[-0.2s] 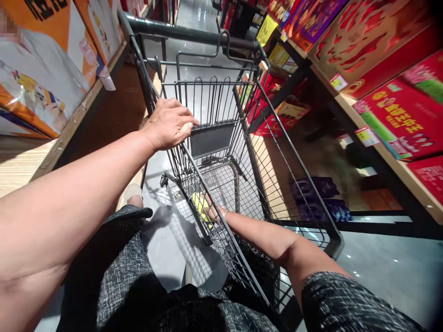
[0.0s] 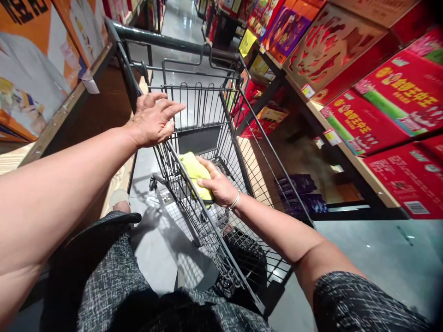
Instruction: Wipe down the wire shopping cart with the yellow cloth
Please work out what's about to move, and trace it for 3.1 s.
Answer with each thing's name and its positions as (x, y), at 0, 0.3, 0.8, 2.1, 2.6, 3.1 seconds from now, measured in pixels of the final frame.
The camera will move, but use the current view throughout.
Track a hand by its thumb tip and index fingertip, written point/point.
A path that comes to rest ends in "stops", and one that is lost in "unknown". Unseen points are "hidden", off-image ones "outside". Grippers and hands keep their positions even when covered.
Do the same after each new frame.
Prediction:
wire shopping cart: (215, 166) (216, 166) (213, 164) (210, 163) (211, 167) (204, 164)
yellow cloth: (196, 173) (191, 175) (239, 183) (194, 215) (215, 210) (231, 206)
left hand: (178, 125)/(185, 107) (179, 133)/(186, 115) (186, 149)/(188, 150) (189, 140)/(188, 140) (194, 164)/(195, 157) (193, 166)/(190, 168)
right hand: (197, 183)/(195, 159) (193, 190)/(188, 172) (240, 189)/(234, 187) (187, 211)/(187, 201) unknown

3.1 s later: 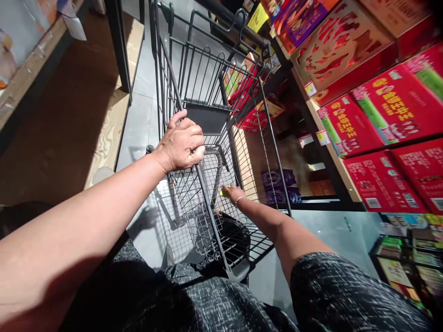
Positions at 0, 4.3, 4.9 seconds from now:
wire shopping cart: (215, 148) (216, 149) (228, 160)
yellow cloth: (226, 192) hidden (230, 227)
left hand: (203, 149)/(198, 150) (205, 146)/(199, 153) (209, 156)/(200, 166)

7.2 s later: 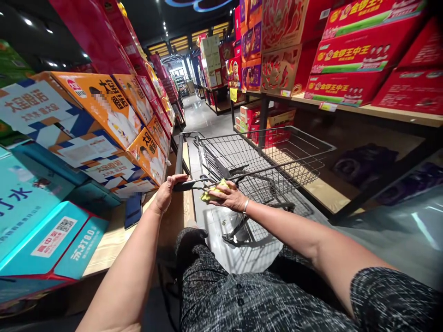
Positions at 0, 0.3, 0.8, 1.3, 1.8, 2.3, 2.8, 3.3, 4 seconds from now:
wire shopping cart: (248, 172) (249, 172) (248, 169) (246, 166) (245, 165) stops
yellow cloth: (216, 192) (222, 197) (202, 185) (235, 194) (232, 172) (251, 164) (235, 194) (234, 195) (259, 201)
left hand: (170, 177)/(187, 177) (168, 173)/(189, 175) (183, 165)/(192, 165) (204, 179)/(201, 174) (213, 180)/(210, 176) (215, 180)/(213, 179) (219, 182)/(214, 181) (220, 181)/(213, 181) (227, 182)/(226, 175)
right hand: (217, 202)/(208, 203) (225, 203)/(218, 203) (205, 195)/(195, 195) (238, 200)/(231, 198) (241, 175)/(231, 171) (259, 173)/(252, 161) (235, 200)/(231, 200) (239, 196)/(234, 195) (255, 200)/(254, 202)

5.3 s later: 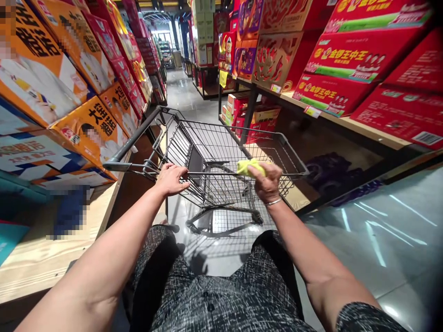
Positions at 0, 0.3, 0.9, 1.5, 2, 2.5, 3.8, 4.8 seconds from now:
wire shopping cart: (215, 164) (211, 165) (207, 162) (207, 163) (206, 159) (200, 159) (200, 151) (207, 153)
yellow cloth: (250, 167) (251, 173) (243, 169) (238, 173) (236, 202) (245, 187) (251, 189) (258, 177)
left hand: (189, 183)/(187, 178) (188, 183)/(186, 179) (182, 180)/(182, 177) (206, 180)/(212, 169) (202, 174)/(206, 169) (200, 171)/(202, 169) (198, 156)/(197, 159) (239, 181)/(242, 176)
right hand: (254, 176)/(246, 169) (256, 182)/(251, 166) (252, 180)/(244, 168) (243, 183)/(236, 175) (239, 204)/(233, 203) (252, 193)/(243, 189) (262, 193)/(252, 188) (270, 185)/(258, 173)

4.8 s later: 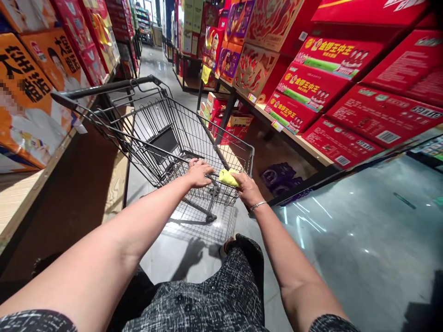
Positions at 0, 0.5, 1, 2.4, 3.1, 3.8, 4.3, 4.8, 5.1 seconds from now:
wire shopping cart: (180, 148) (184, 152) (191, 151) (195, 162) (193, 162) (186, 165) (185, 165) (181, 167) (180, 168)
yellow cloth: (228, 178) (239, 187) (216, 196) (229, 186) (170, 224) (181, 229) (192, 215) (181, 237) (169, 215)
left hand: (211, 181)/(214, 176) (207, 182)/(207, 180) (204, 189)/(205, 190) (179, 185)/(184, 183) (161, 189)/(170, 187) (170, 199)/(170, 198) (152, 192)/(155, 192) (164, 200)/(170, 196) (158, 200)/(162, 200)
right hand: (238, 187)/(229, 174) (245, 197)/(240, 182) (217, 207)/(211, 198) (234, 194)/(232, 181) (174, 238)/(168, 239) (184, 239)/(176, 238) (196, 229)/(186, 225) (181, 246)/(171, 248) (176, 230)/(161, 226)

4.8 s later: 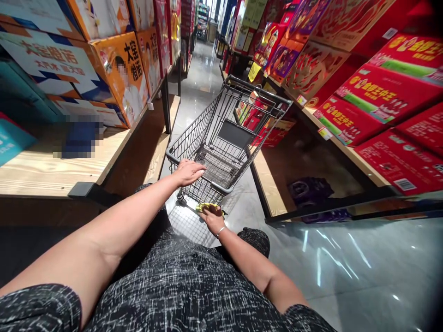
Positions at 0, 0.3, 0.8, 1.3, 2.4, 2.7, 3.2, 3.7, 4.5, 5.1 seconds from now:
wire shopping cart: (223, 148) (222, 148) (217, 148) (218, 142) (219, 137) (218, 136) (215, 135) (213, 135) (215, 138) (228, 151)
yellow cloth: (206, 207) (206, 182) (248, 148) (204, 178) (196, 181) (193, 192) (212, 157) (198, 169) (239, 145) hidden
left hand: (204, 171)/(207, 170) (199, 169)/(200, 171) (198, 174)/(190, 173) (186, 165)/(192, 160) (177, 166)/(185, 160) (173, 163)/(181, 159) (189, 160)/(189, 161) (186, 163)/(181, 170) (189, 159)/(179, 168) (191, 157)/(183, 163)
right hand: (204, 215)/(197, 213) (210, 195)/(199, 188) (254, 157)/(246, 148) (206, 189)/(203, 179) (201, 184)/(196, 184) (196, 192)/(193, 194) (217, 163)/(212, 159) (206, 175)/(198, 169) (245, 147)/(242, 143) (198, 164)/(195, 157)

